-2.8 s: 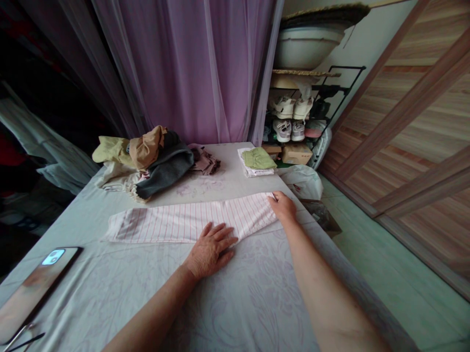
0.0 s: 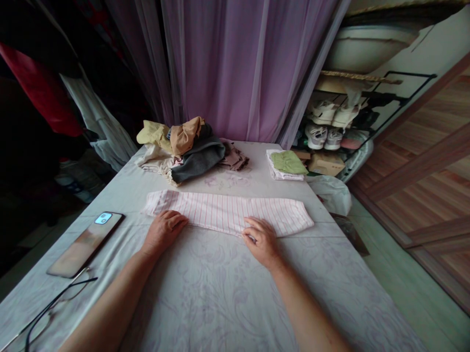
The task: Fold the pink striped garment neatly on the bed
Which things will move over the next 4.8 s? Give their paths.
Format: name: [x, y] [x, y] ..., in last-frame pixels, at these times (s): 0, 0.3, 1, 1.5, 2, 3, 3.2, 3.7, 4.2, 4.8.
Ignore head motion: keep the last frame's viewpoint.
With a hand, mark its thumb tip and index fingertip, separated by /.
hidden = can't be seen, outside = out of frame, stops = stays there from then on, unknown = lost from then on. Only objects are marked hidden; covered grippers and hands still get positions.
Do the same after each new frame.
left hand: [187, 221]/[187, 222] [178, 219]/[180, 218] [165, 219]/[168, 218] [167, 218]/[168, 219] [154, 211]/[148, 211] [162, 199]/[161, 198] [156, 198]/[157, 196] [149, 202]/[150, 193] [154, 202]/[153, 197] [154, 196]/[153, 202]
right hand: [245, 232]/[243, 236] [245, 233]/[244, 238] [246, 234]/[245, 238] [245, 234]/[244, 237] [245, 233]/[244, 236] [245, 233]/[244, 236] [245, 233]/[244, 236] [245, 233]/[244, 236] [254, 227]/[251, 227] [296, 214]/[301, 208]

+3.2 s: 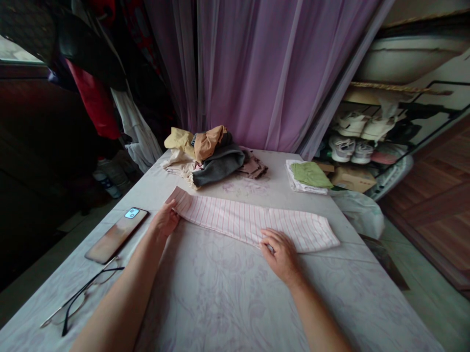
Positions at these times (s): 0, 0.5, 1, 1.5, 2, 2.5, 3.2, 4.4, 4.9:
pink striped pants: [248, 221] [246, 221] [247, 221] [241, 220] [241, 219] [240, 220] [237, 218] [240, 220] [240, 221]
left hand: [178, 198]/[179, 197] [172, 201]/[173, 193] [177, 202]/[175, 197] [176, 196]/[174, 202] [176, 196]/[173, 201] [176, 195]/[170, 204] [175, 196]/[170, 201] [181, 201]/[172, 201] [201, 206]/[202, 199]
right hand: [262, 243]/[261, 246] [262, 243]/[262, 246] [273, 238]/[269, 238] [319, 229]/[325, 223] [326, 226]/[328, 228] [329, 227]/[330, 230] [239, 227]/[241, 210] [213, 236]/[215, 218] [215, 218]/[215, 208]

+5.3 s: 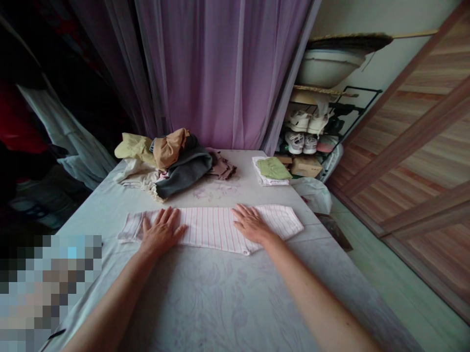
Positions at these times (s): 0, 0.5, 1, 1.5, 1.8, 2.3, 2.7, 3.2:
left hand: [183, 224]/[178, 211] [182, 224]/[178, 210] [182, 224]/[177, 211] [182, 225]/[177, 211] [218, 225]/[220, 214] [256, 237]/[249, 216] [256, 238]/[247, 215] [255, 237]/[245, 215]
right hand: [234, 222]/[231, 211] [280, 209]/[278, 208] [280, 205]/[279, 206] [279, 204]/[278, 205] [277, 203]/[277, 205] [261, 219]/[254, 210] [266, 223]/[262, 210] [261, 221]/[259, 209]

